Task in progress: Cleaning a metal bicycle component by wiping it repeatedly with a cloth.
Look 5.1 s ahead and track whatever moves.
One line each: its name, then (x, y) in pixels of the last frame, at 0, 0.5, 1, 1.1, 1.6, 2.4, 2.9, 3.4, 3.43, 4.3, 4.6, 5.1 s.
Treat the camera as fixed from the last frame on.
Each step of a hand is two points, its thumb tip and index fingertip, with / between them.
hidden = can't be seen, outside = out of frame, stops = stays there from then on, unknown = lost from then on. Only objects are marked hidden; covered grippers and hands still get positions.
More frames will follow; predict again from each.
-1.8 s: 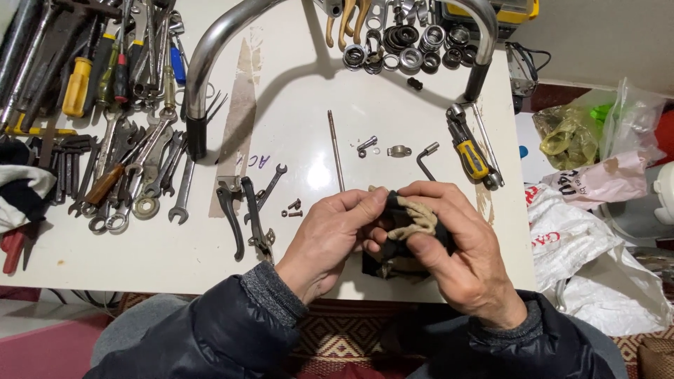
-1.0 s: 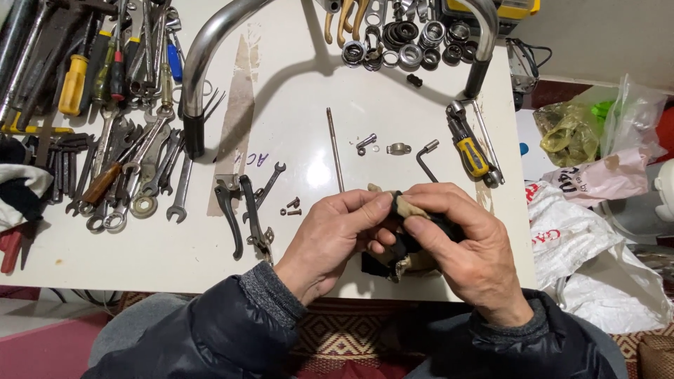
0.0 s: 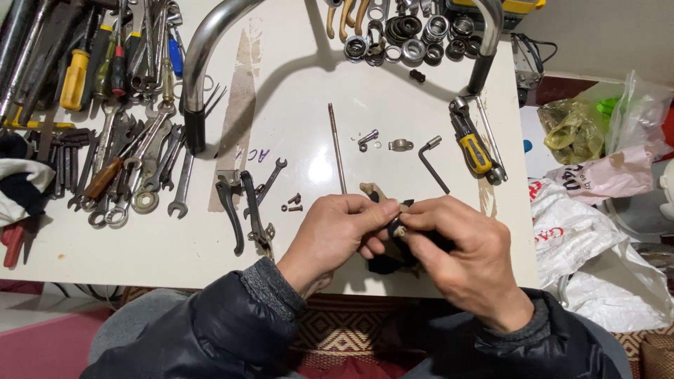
black and tan cloth: (398, 242) (397, 253) (412, 233) (411, 235) (409, 251) (412, 234) (410, 239) (404, 225) (405, 226) (413, 221) (421, 226) (412, 229)
small metal cone nut: (405, 218) (401, 224) (389, 201) (391, 202) (389, 201) (387, 200) (402, 207) (398, 204) (398, 203) (393, 197) (390, 197) (383, 194)
left hand: (397, 204)/(394, 224) (400, 211)/(397, 223) (383, 185)/(396, 203) (388, 189)/(399, 207) (404, 216)/(401, 206) (381, 187)/(394, 203) (398, 213)/(403, 198) (390, 206)/(401, 194) (391, 206)/(401, 195) (386, 204)/(398, 182) (383, 191)/(399, 187) (374, 183)/(395, 192)
right hand: (411, 230)/(406, 222) (407, 230)/(407, 222) (431, 203)/(425, 190) (421, 211)/(413, 200) (412, 214)/(413, 210) (429, 208)/(428, 193) (416, 201)/(416, 198) (411, 213)/(409, 207) (406, 214)/(406, 211) (431, 197)/(430, 194) (442, 193)/(439, 182) (420, 206)/(417, 195)

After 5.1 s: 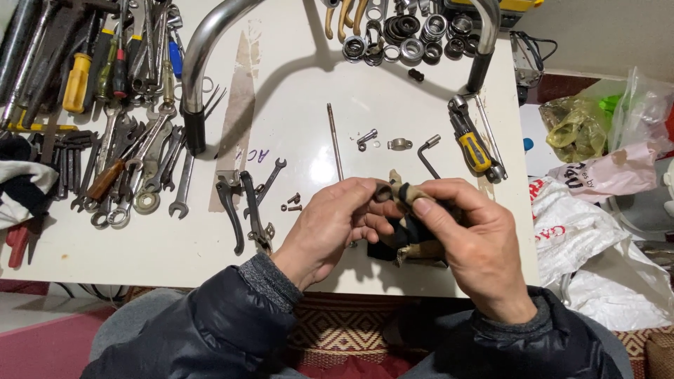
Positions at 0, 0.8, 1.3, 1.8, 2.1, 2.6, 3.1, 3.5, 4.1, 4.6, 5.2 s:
black and tan cloth: (411, 226) (410, 237) (400, 230) (404, 236) (398, 222) (401, 237) (398, 237) (400, 237) (411, 238) (396, 238) (407, 247)
small metal cone nut: (382, 193) (400, 211) hidden hidden hidden (397, 207) (397, 209) (396, 207) (393, 203) (395, 205) (402, 212)
left hand: (373, 182)/(395, 190) (395, 213)/(404, 200) (388, 208)/(395, 206) (394, 216)/(402, 208) (393, 205)/(393, 227) (398, 215)/(402, 204) (397, 217)/(400, 205) (398, 209)/(400, 222) (390, 200)/(398, 194) (390, 200)/(400, 205) (400, 219)/(404, 203)
right hand: (419, 204)/(416, 193) (406, 219)/(403, 214) (398, 221)/(398, 210) (407, 220)/(404, 212) (402, 219)/(400, 212) (410, 214)/(407, 208) (406, 219)/(406, 212) (407, 222)/(402, 216) (422, 204)/(422, 190) (406, 215)/(402, 205) (410, 223)/(411, 213)

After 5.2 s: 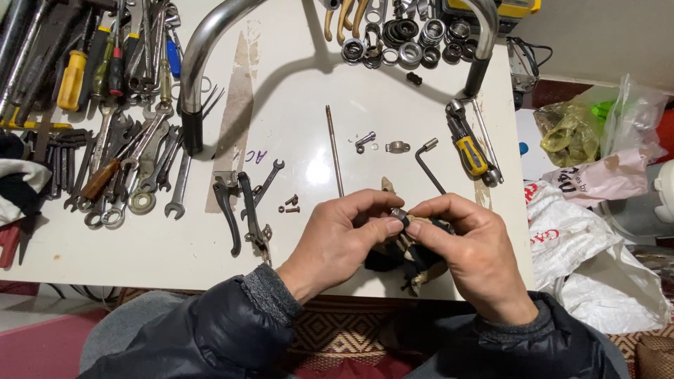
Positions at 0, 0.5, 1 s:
black and tan cloth: (405, 251) (396, 240) (395, 251)
left hand: (399, 223)/(403, 207) (398, 216)/(398, 228) (402, 223)/(403, 224)

